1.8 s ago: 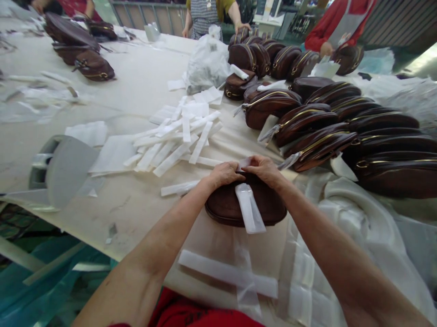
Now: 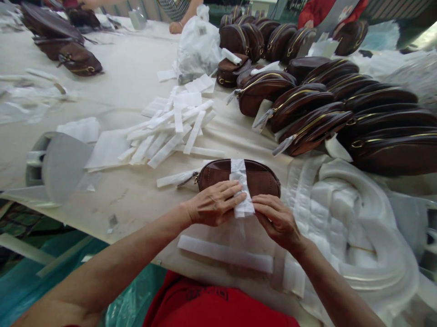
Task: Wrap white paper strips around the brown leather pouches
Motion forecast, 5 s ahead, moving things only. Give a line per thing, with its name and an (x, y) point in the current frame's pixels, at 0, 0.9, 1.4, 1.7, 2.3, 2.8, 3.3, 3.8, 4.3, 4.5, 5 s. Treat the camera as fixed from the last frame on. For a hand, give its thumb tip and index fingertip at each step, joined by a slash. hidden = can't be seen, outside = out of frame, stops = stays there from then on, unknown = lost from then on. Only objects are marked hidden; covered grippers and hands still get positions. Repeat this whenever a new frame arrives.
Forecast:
white foam strip: (225, 253) (264, 297) (246, 214) (243, 214) (236, 214) stops
right hand: (257, 213)/(250, 210) (325, 295)/(304, 283) (265, 220)/(255, 214) (261, 219)/(256, 214) (257, 215)/(255, 208) (252, 215)/(243, 212) (256, 216)/(256, 219) (249, 211)/(254, 215) (251, 213)/(250, 211) (247, 210)/(245, 210) (247, 212)/(242, 209)

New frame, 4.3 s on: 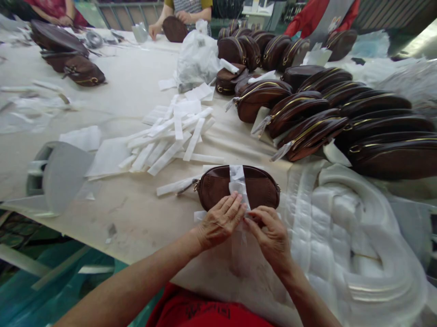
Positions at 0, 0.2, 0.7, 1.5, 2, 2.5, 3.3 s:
thin translucent white paper strip: (238, 187) (239, 187) (240, 188) (239, 191) (240, 191) (238, 184) (237, 178)
left hand: (238, 218)/(246, 206) (238, 217)/(245, 207) (242, 222)/(246, 210) (241, 217)/(246, 212) (240, 217)/(245, 212) (234, 225)/(242, 216) (241, 202)/(243, 197)
right hand: (251, 220)/(251, 218) (247, 217)/(246, 216) (247, 218)/(242, 216) (255, 249)/(243, 252) (260, 262)/(246, 268) (249, 197)/(242, 201) (242, 184)/(243, 190)

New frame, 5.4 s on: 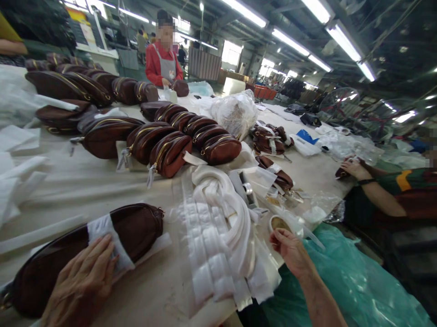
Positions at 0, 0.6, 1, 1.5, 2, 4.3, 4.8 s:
brown leather pouch: (89, 254) (138, 241) (168, 235) (176, 236) (167, 235) (302, 155) (302, 155)
thin translucent white paper strip: (108, 238) (142, 231) (166, 225) (174, 227) (166, 227) (301, 152) hidden
left hand: (116, 260)/(114, 244) (111, 261)/(118, 242) (110, 266)/(118, 246) (108, 267)/(118, 245) (113, 263)/(117, 245) unknown
right hand: (275, 231)/(275, 236) (216, 249)/(218, 248) (106, 228)/(109, 237) (105, 230)/(99, 225) (95, 212)/(105, 214) (255, 152)/(255, 155) (224, 141)/(217, 138)

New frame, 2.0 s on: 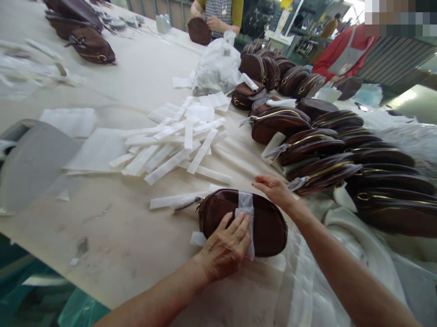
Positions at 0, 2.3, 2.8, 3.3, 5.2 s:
brown leather pouch: (397, 213) (397, 213) (397, 212) outside (249, 255)
thin translucent white paper strip: (246, 216) outside stops
right hand: (249, 187)/(247, 189) outside (436, 208)/(414, 191) outside (281, 291)/(274, 252)

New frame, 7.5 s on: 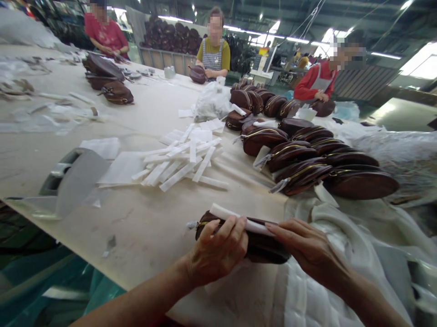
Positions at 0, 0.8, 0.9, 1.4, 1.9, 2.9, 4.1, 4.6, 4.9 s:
brown leather pouch: (244, 238) (249, 236) (249, 235) (254, 237) (269, 240) (250, 237) (255, 254) (248, 277) (240, 246)
white foam strip: (242, 221) (260, 227) (261, 226) (266, 227) (283, 231) (266, 230) (274, 221) (274, 227) (261, 218)
thin translucent white paper strip: hidden hidden hidden hidden hidden (295, 241) (246, 205) (249, 211) (247, 204)
left hand: (242, 247)/(246, 236) (246, 232)/(247, 225) (247, 232)/(248, 223) (238, 230)/(247, 212) (253, 233)/(268, 218) (252, 233)/(254, 216) (247, 232)/(251, 217) (254, 231)/(253, 224) (251, 223)/(247, 218)
right hand: (282, 236)/(263, 226) (269, 237)/(260, 221) (268, 237)/(261, 221) (276, 246)/(274, 226) unknown

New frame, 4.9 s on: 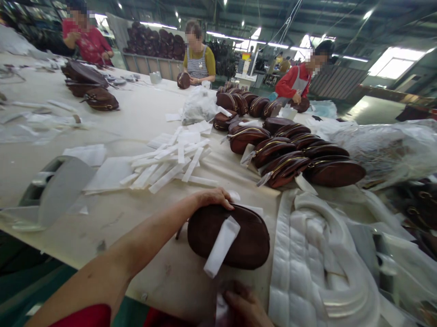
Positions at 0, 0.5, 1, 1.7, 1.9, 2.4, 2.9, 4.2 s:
brown leather pouch: (229, 236) (229, 236) (230, 234) (230, 235) (230, 234) (228, 232) (228, 229) (231, 227)
thin translucent white paper strip: (233, 197) (234, 198) (234, 197) (232, 208) (231, 209) (236, 211) (233, 222) (232, 224)
left hand: (237, 214)/(234, 210) (233, 211)/(233, 210) (230, 210)/(226, 209) (230, 207)/(224, 206) (217, 213)/(225, 209) (228, 237)/(229, 236) (225, 240)/(226, 242) (220, 252)/(232, 246)
right hand: (225, 296)/(216, 295) (236, 198)/(243, 201) (232, 206)/(230, 207) (232, 220)/(231, 219) (232, 221)/(232, 219) (234, 219)/(235, 222) (242, 238)/(231, 236) (244, 256)/(231, 248)

